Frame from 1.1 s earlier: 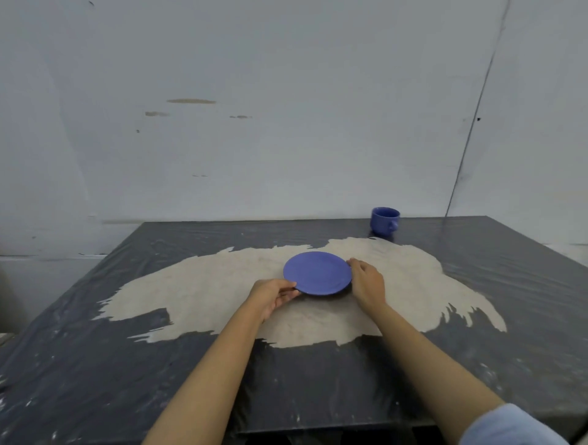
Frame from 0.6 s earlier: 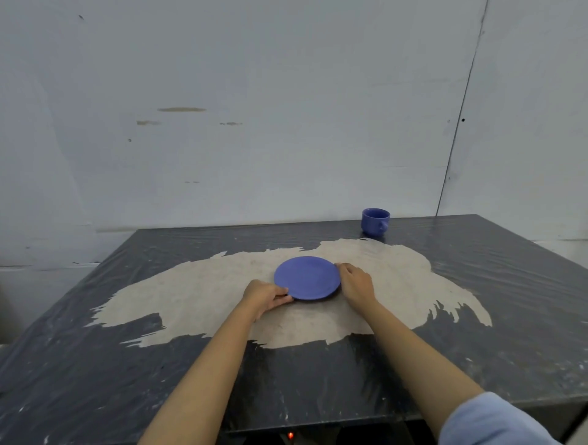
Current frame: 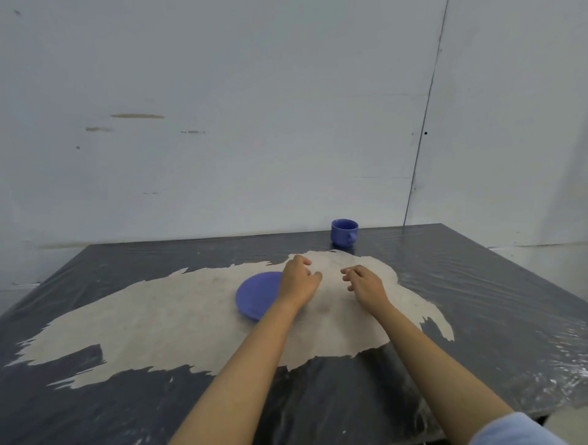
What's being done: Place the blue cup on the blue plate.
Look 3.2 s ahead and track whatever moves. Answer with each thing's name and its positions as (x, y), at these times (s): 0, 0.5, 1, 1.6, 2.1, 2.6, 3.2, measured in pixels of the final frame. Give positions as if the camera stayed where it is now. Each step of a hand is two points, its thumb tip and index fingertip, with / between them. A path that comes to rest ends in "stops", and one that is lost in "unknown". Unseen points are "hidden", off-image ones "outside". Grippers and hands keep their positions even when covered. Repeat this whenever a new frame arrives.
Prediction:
blue cup: (345, 233) (345, 233) (345, 232) (347, 236) (343, 231) (293, 266) (275, 284)
left hand: (318, 273)/(308, 264) (340, 270)/(323, 261) (341, 271)/(321, 259) (342, 271)/(322, 260) (325, 263)/(314, 262) (248, 284)/(239, 279) (239, 307)/(234, 303)
right hand: (352, 271)/(343, 272) (359, 256)/(356, 258) (349, 234)/(350, 240) (358, 238)/(355, 243) (357, 231)/(353, 236) (308, 267)/(305, 272) (285, 290)/(284, 293)

